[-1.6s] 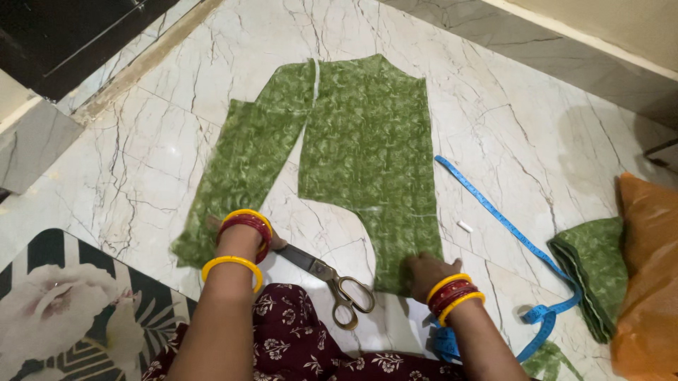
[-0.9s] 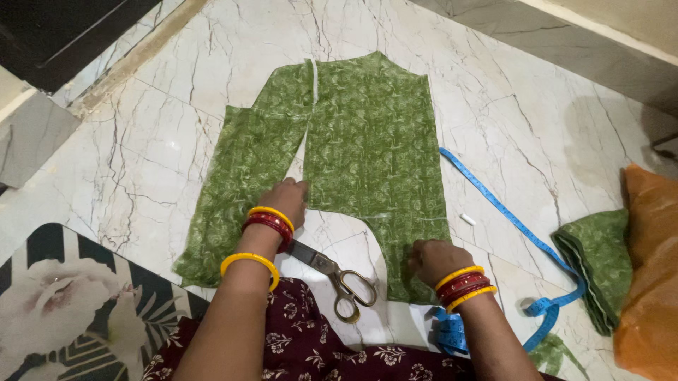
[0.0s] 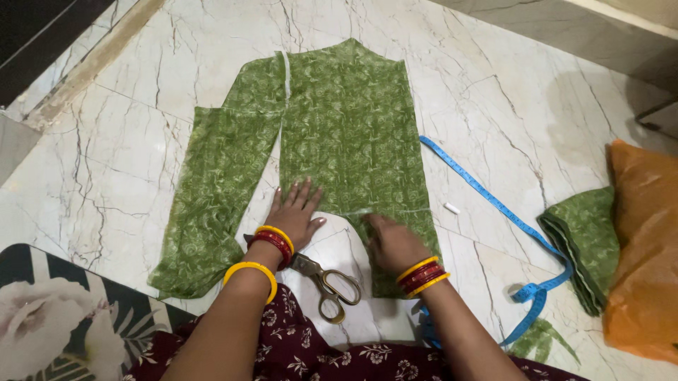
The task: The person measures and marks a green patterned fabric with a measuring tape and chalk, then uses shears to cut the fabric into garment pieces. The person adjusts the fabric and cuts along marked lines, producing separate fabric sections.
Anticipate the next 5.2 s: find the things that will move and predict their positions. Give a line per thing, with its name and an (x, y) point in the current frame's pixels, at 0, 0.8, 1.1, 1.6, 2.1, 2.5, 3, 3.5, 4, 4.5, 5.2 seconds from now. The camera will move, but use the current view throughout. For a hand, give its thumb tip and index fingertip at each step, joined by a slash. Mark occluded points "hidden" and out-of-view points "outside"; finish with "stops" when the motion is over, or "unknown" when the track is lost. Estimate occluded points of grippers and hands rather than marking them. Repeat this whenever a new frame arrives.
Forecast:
left hand: (322, 218)/(319, 187) (362, 245)/(365, 215) (367, 254)/(369, 220) (370, 252)/(365, 211) (304, 183)/(292, 158) (239, 128)/(233, 111) (259, 81)/(245, 76) (313, 127)/(295, 109) (326, 113)/(337, 110) (288, 65)/(289, 59) (271, 113)/(269, 97)
right hand: (370, 237)/(364, 215) (391, 214)/(387, 198) (395, 216)/(412, 190) (386, 218)/(409, 189) (367, 223)/(373, 197) (369, 228)/(372, 194) stops

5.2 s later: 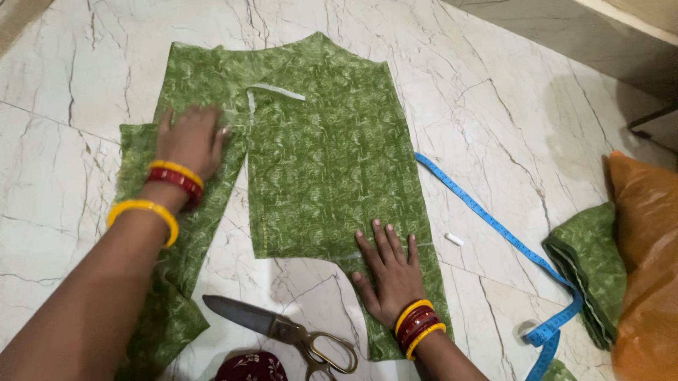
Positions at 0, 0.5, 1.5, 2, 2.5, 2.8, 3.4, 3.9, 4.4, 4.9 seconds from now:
brass-handled tailoring shears: (287, 330) (287, 330) (287, 330) (287, 330) (287, 330) (287, 330) (327, 335) outside outside outside
left hand: (224, 132)/(220, 110) (247, 200)/(225, 155) (331, 286)/(304, 254) (353, 364)/(330, 330) outside/(351, 359) outside/(356, 369) outside (394, 335)/(386, 336) (364, 297)/(374, 304) (394, 298)/(389, 306)
right hand: (356, 273)/(361, 231) (355, 274)/(360, 232) (457, 274)/(436, 273) (440, 358)/(436, 341) (453, 351)/(459, 328) (378, 364)/(377, 350) (355, 354)/(351, 335) outside outside outside

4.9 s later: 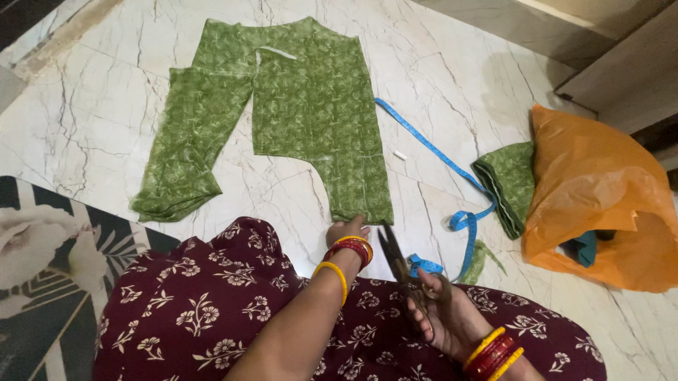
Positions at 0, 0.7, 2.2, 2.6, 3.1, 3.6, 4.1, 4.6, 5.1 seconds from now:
brass-handled tailoring shears: (403, 273) (385, 263) (372, 231) (370, 231) (372, 233) (372, 234) (373, 237) (369, 218) (367, 217)
right hand: (428, 271)/(413, 297) (415, 249)/(402, 300) (393, 234)/(384, 275) (392, 236)/(385, 275) (390, 240)/(388, 277) (384, 245)/(390, 276) (383, 249)/(391, 276) (385, 224)/(389, 261) (381, 226)/(386, 257)

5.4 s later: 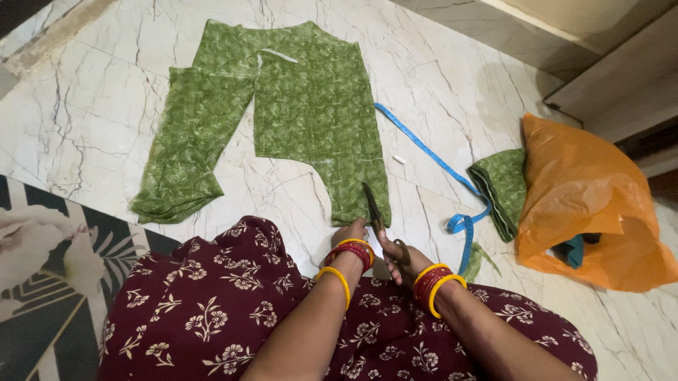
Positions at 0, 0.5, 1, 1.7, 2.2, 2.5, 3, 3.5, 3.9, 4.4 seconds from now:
brass-handled tailoring shears: (376, 221) (374, 213) (375, 212) (372, 210) (369, 195) (366, 193) (361, 195) (357, 193) (358, 187) (361, 181)
left hand: (363, 219)/(365, 230) (362, 220)/(364, 230) (357, 219)/(365, 240) (352, 191)/(352, 161) (349, 190)/(348, 162) (349, 189)/(348, 161) (348, 186)/(347, 163) (348, 183)/(347, 162) stops
right hand: (381, 233)/(389, 261) (385, 219)/(386, 253) (382, 217)/(386, 247) (374, 220)/(379, 249) (369, 206)/(367, 236) (365, 205)/(360, 234) (355, 201)/(349, 233) (345, 200)/(331, 225) (352, 192)/(333, 216) (353, 187)/(333, 204)

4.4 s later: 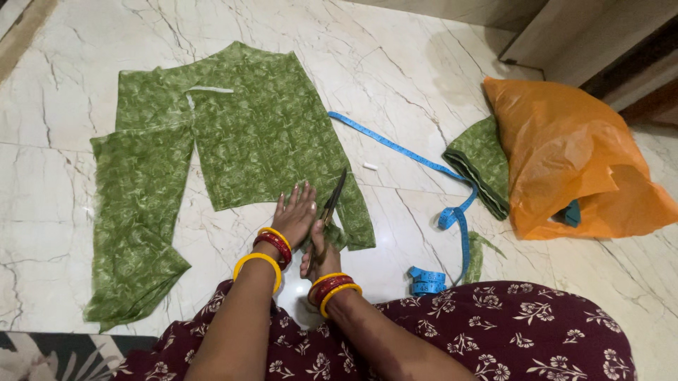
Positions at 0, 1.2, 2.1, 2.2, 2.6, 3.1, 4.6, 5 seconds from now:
brass-handled tailoring shears: (328, 210) (332, 200) (344, 190) (344, 190) (351, 187) (412, 214) (452, 213) (452, 213)
small green fabric offcut: hidden hidden hidden hidden (361, 223) (372, 220) (367, 224) (376, 215)
left hand: (314, 209)/(313, 188) (301, 194)/(312, 191) (295, 187)/(312, 194) (295, 185)/(313, 192) (288, 185)/(311, 193) (330, 213)/(327, 195) (322, 238)/(316, 226) (326, 245)/(319, 237)
right hand: (321, 221)/(307, 241) (313, 219)/(297, 236) (316, 210)/(300, 227) (315, 211)/(299, 227) (321, 206)/(306, 222) (378, 203)/(374, 220) (383, 243)/(386, 226) (396, 221)/(390, 217)

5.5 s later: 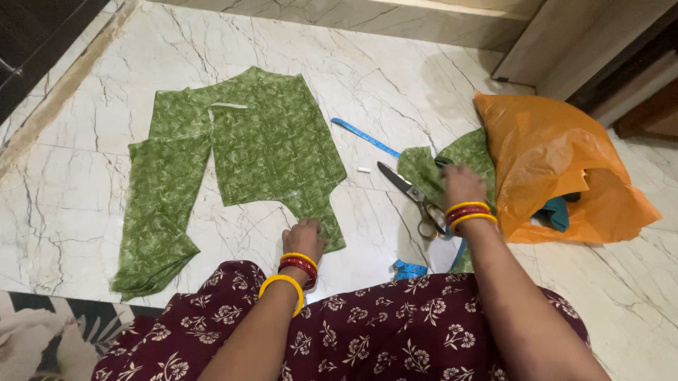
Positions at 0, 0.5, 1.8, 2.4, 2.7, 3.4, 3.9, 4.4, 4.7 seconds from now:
left hand: (325, 241)/(319, 230) (332, 243)/(329, 239) (287, 221)/(288, 223) (301, 226)/(296, 236) (301, 229)/(295, 240) (301, 226)/(292, 239) (304, 252)/(296, 261) (295, 253)/(290, 262) (295, 272)/(291, 272)
right hand: (449, 189)/(446, 177) (400, 205)/(398, 200) (342, 242)/(352, 247) (334, 246)/(349, 250) (335, 246)/(348, 253) (339, 243)/(349, 250) (335, 249)/(351, 250) (349, 229)/(349, 229) (339, 246)/(335, 241)

